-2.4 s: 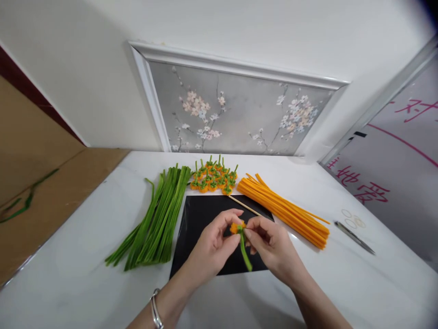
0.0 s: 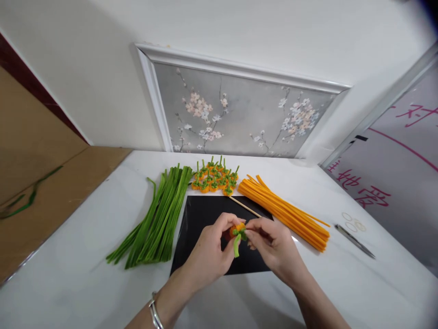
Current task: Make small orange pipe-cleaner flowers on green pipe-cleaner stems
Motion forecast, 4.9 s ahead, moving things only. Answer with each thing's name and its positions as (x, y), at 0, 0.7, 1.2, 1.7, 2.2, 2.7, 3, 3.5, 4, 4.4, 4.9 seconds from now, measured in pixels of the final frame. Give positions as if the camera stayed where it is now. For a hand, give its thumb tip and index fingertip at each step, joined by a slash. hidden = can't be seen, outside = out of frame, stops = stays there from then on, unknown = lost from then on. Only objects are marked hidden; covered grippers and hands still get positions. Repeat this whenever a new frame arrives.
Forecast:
orange pipe-cleaner flower with green stem: (238, 232) (239, 240) (238, 234) (239, 233) (236, 233) (239, 220) (241, 223) (238, 226) (238, 227) (238, 225) (234, 222)
left hand: (241, 237)/(244, 227) (245, 241)/(246, 236) (244, 234)/(242, 230) (241, 227)/(239, 227) (240, 224)/(237, 226) (235, 226)/(239, 221) (238, 226)/(241, 220) (237, 224)/(235, 231) (236, 225)/(235, 232) (231, 214)/(235, 222) (230, 227)/(235, 223)
right hand: (248, 232)/(244, 234) (250, 234)/(238, 242) (246, 238)/(244, 237) (246, 237)/(243, 237) (247, 237)/(237, 246) (244, 231)/(244, 235) (243, 228)/(248, 233) (241, 232)/(242, 229) (240, 227)/(244, 232) (251, 219)/(250, 222) (238, 236)/(237, 244)

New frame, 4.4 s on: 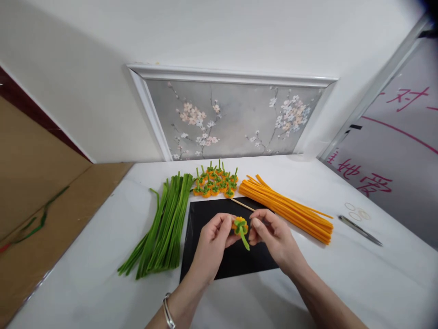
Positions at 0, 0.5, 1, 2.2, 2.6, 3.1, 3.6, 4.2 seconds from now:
orange pipe-cleaner flower with green stem: (240, 226) (237, 224) (241, 219) (244, 232) (246, 234) (246, 231) (245, 229) (243, 228)
left hand: (232, 216)/(238, 223) (233, 229)/(238, 225) (236, 231)/(232, 207) (241, 236)/(251, 225) (242, 238)/(252, 226) (234, 237)/(249, 222) (246, 232)/(247, 220) (245, 230)/(244, 229)
right hand: (252, 219)/(252, 222) (242, 237)/(242, 245) (249, 225)/(248, 235) (249, 232)/(247, 233) (254, 234)/(245, 234) (250, 240)/(247, 223) (251, 237)/(248, 221) (250, 228)/(245, 225)

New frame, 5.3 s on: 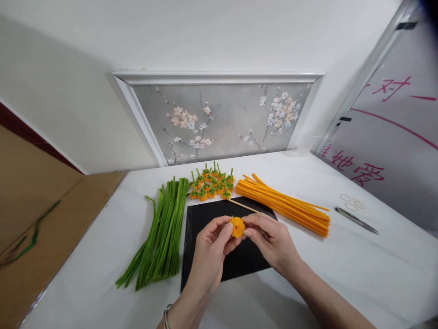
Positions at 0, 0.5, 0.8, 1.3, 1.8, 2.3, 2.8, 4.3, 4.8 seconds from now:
left hand: (235, 222)/(234, 221) (241, 226)/(239, 219) (243, 237)/(243, 220) (242, 238)/(245, 223) (241, 236)/(244, 218) (244, 237)/(240, 218) (247, 241)/(244, 220) (235, 232)/(240, 224) (238, 234)/(246, 230)
right hand: (246, 229)/(241, 224) (250, 227)/(247, 228) (250, 229)/(247, 227) (251, 230)/(247, 231) (253, 228)/(249, 222) (253, 229)/(248, 221) (254, 228)/(248, 225) (245, 237)/(245, 249) (252, 231)/(249, 233)

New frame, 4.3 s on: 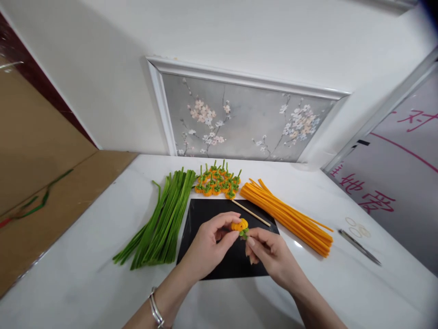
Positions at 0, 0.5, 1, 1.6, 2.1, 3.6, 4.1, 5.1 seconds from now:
left hand: (237, 231)/(243, 224) (240, 234)/(250, 230) (239, 235)/(251, 232) (239, 235)/(252, 232) (242, 239)/(257, 238) (236, 235)/(247, 230) (242, 234)/(244, 229) (244, 236)/(243, 221)
right hand: (247, 238)/(245, 249) (255, 233)/(252, 234) (258, 233)/(250, 234) (256, 234)/(251, 240) (254, 232)/(252, 238) (262, 228)/(258, 224) (254, 231)/(252, 230) (253, 234)/(249, 234)

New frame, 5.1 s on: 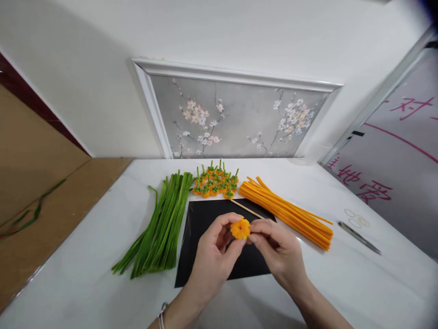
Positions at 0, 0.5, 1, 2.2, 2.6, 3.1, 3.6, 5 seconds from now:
left hand: (244, 237)/(241, 222) (241, 236)/(239, 214) (244, 240)/(247, 216) (248, 236)/(247, 236) (244, 226)/(240, 223) (241, 227)/(244, 226) (243, 228)/(244, 222) (245, 238)/(246, 223)
right hand: (252, 235)/(248, 235) (255, 236)/(246, 235) (250, 227)/(251, 230) (251, 229)/(246, 227) (251, 226)/(247, 225) (247, 232)/(244, 222) (257, 223)/(248, 224) (253, 232)/(251, 234)

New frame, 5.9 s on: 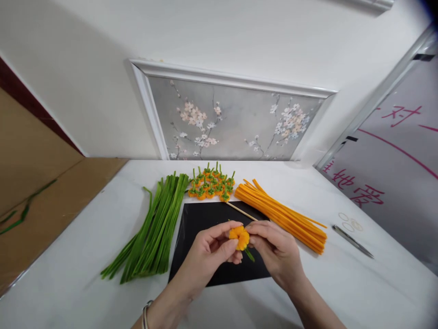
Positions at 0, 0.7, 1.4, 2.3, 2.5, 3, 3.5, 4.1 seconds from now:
orange pipe-cleaner flower with green stem: (240, 239) (240, 239) (238, 233) (238, 232) (238, 231) (225, 224) (235, 228) (235, 233)
left hand: (239, 242)/(242, 225) (244, 241)/(246, 231) (230, 224)/(238, 222) (234, 233)/(238, 219) (227, 221)/(238, 220) (221, 225)/(220, 216) (234, 223)/(232, 213) (243, 239)/(240, 223)
right hand: (252, 236)/(244, 235) (247, 240)/(245, 230) (244, 238)/(242, 226) (246, 234)/(242, 226) (246, 233)/(241, 226) (252, 229)/(243, 224) (249, 237)/(238, 243) (249, 232)/(241, 237)

